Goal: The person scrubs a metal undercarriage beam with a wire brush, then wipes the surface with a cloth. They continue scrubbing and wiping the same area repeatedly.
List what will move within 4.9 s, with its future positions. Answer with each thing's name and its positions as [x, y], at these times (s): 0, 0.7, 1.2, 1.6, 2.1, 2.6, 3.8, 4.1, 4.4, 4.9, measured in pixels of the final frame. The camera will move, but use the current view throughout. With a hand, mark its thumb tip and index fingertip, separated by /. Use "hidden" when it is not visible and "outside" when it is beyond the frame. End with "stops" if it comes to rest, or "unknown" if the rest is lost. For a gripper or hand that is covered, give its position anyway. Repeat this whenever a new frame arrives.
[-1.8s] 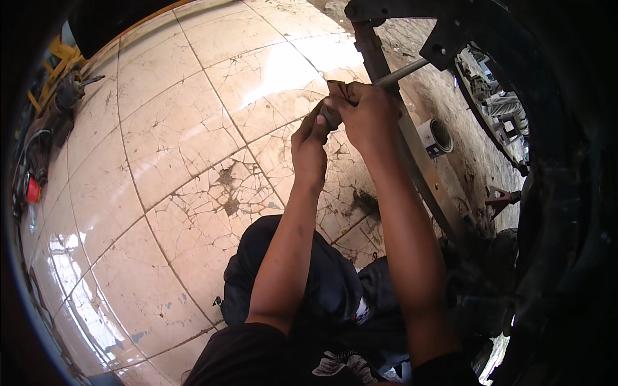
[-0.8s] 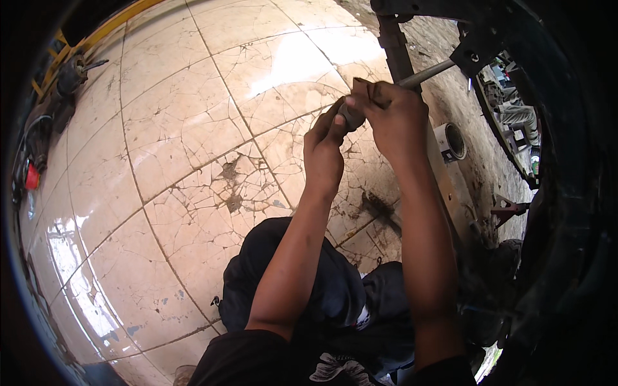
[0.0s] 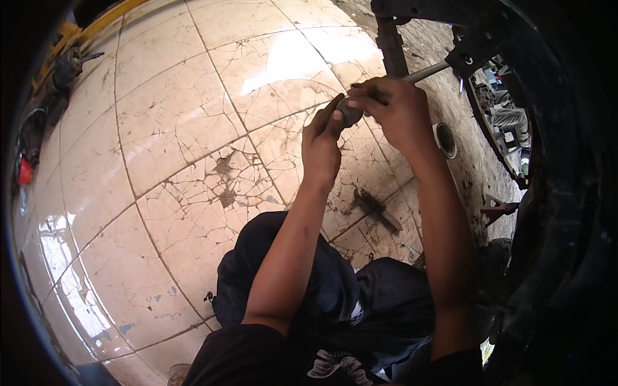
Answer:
wooden-handled wire brush: [377, 209] [377, 209] [377, 209] [377, 209] [377, 209] [377, 209] [372, 200] [372, 199] [373, 206] [415, 178]
left hand: [339, 110]/[341, 100] [340, 107]/[343, 98] [339, 107]/[342, 97] [343, 106]/[346, 96] [342, 105]/[344, 96] [341, 106]/[344, 98] [344, 175]/[350, 173] [338, 149]/[345, 153] [315, 117]/[319, 117] [321, 96]/[348, 118]
right hand: [351, 102]/[357, 92] [358, 101]/[361, 89] [354, 98]/[361, 87] [360, 109]/[357, 91] [351, 103]/[353, 84] [353, 104]/[362, 89] [373, 201]/[384, 187] [368, 211]/[378, 201] [369, 206]/[375, 200] [413, 196]/[423, 167]

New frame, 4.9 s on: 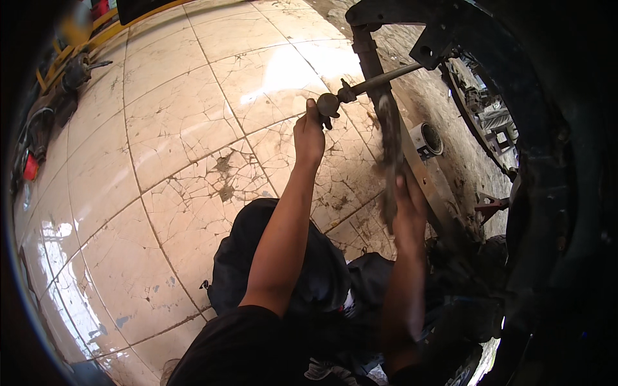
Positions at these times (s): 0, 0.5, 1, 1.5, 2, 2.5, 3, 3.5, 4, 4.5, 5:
wooden-handled wire brush: [389, 159] [330, 82] [328, 89] [362, 103] [345, 89] [329, 93] [344, 102] [329, 109] [327, 92] [346, 126] [344, 113]
right hand: [390, 177]/[400, 154] [349, 111]/[345, 85] [334, 111]/[332, 87] [371, 127]/[369, 86] [353, 106]/[350, 83] [338, 110]/[334, 91] [349, 123]/[351, 97] [346, 141]/[345, 108] [348, 119]/[345, 89] [364, 157]/[363, 124] [359, 138]/[358, 106]

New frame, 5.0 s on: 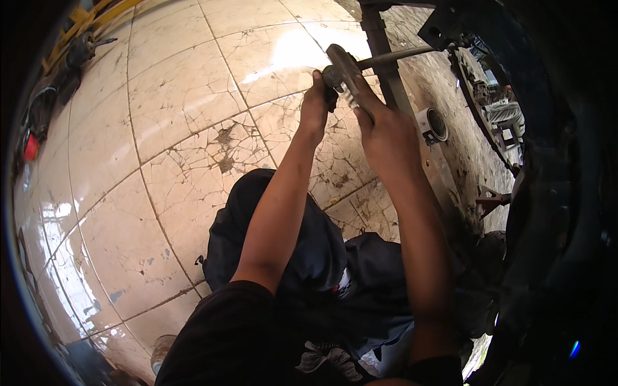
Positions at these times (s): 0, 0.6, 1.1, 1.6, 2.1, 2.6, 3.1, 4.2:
wooden-handled wire brush: [349, 79] [347, 73] [355, 84] [354, 70] [355, 73] [349, 56] [323, 42] [349, 62]
right hand: [363, 110]/[363, 78] [364, 109]/[361, 76] [365, 113]/[362, 79] [365, 104]/[364, 74] [367, 109]/[366, 78] [353, 82]/[351, 54] [331, 67]/[328, 43] [352, 80]/[353, 57]

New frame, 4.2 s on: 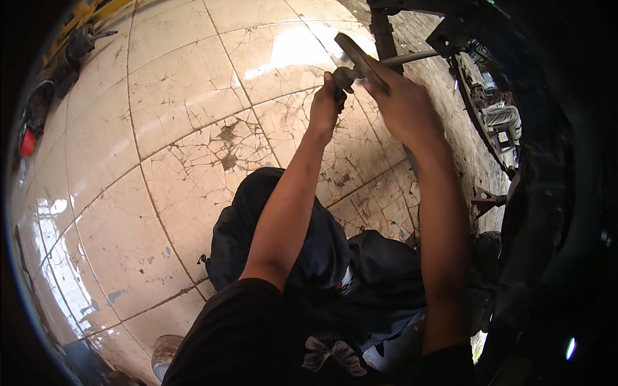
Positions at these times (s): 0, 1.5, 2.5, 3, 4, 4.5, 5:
wooden-handled wire brush: [363, 65] [363, 56] [376, 73] [375, 70] [390, 62] [377, 175] [356, 164]
left hand: [326, 70]/[351, 93] [327, 73]/[351, 96] [326, 73]/[349, 96] [324, 73]/[351, 95] [325, 76]/[345, 89] [350, 139]/[354, 142] [364, 174]/[361, 166]
right hand: [366, 83]/[366, 60] [367, 86]/[364, 56] [379, 96]/[380, 69] [374, 95]/[375, 69] [384, 96]/[392, 74] [366, 195]/[376, 179] [365, 183]/[377, 170]

